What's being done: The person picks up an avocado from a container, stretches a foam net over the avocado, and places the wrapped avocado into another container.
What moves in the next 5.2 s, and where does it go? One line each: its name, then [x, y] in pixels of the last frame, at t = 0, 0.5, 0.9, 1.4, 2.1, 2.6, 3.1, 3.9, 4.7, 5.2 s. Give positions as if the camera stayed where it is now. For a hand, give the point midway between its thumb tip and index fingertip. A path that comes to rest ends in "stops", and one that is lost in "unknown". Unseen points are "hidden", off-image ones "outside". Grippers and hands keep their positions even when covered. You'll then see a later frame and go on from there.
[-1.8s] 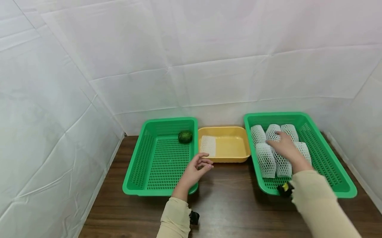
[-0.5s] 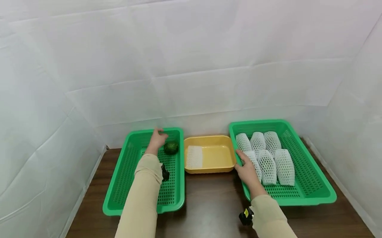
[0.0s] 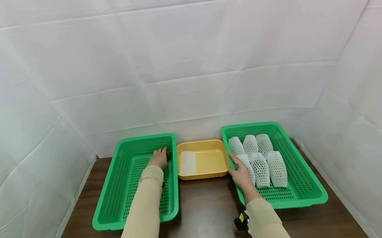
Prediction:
green avocado: [167, 155] [167, 163] [164, 171] [159, 163] [175, 154] [187, 163] [198, 174] [209, 186] [210, 193] [211, 194]
left hand: [169, 153] [169, 164] [168, 167] [165, 158] [181, 151] [192, 158] [201, 169] [211, 182] [212, 189] [213, 189]

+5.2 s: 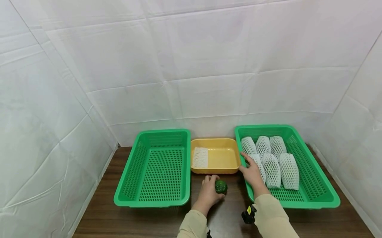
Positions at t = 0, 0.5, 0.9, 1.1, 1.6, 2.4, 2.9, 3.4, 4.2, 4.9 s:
green avocado: [221, 187] [215, 189] [215, 189] [215, 189] [215, 189] [215, 189] [215, 189] [215, 188] [215, 171] [205, 155]
white foam net sleeve: [201, 157] [201, 157] [201, 157] [196, 156] [195, 154] [196, 168] [201, 171] [195, 171] [192, 169] [191, 171]
left hand: [223, 184] [200, 164] [193, 164] [193, 164] [193, 164] [201, 163] [202, 164] [207, 165] stops
right hand: [241, 157] [233, 152] [205, 157] [202, 159] [202, 157] [205, 164] [215, 159] [212, 173] [214, 168] [208, 147]

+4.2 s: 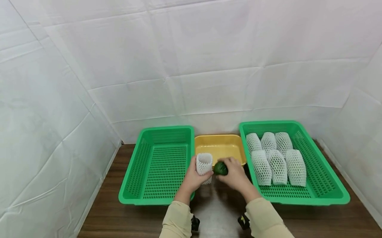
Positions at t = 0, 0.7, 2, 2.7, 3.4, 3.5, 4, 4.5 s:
green avocado: [221, 169] [211, 153] [201, 163] [201, 168] stops
left hand: [208, 162] [210, 162] [208, 160] [206, 159] [205, 156] [203, 156] stops
right hand: [218, 165] [214, 144] [204, 159] [202, 162] [203, 160] [205, 157] [203, 163] [202, 165]

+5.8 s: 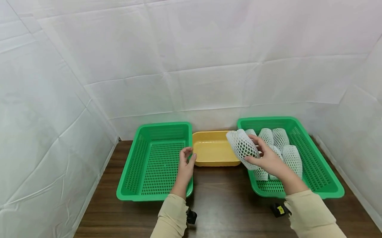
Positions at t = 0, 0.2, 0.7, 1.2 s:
green avocado: [245, 149] [249, 150] [276, 161] hidden
white foam net sleeve: [244, 149] [246, 149] [273, 161] hidden
right hand: [246, 144] [250, 147] [275, 159] unknown

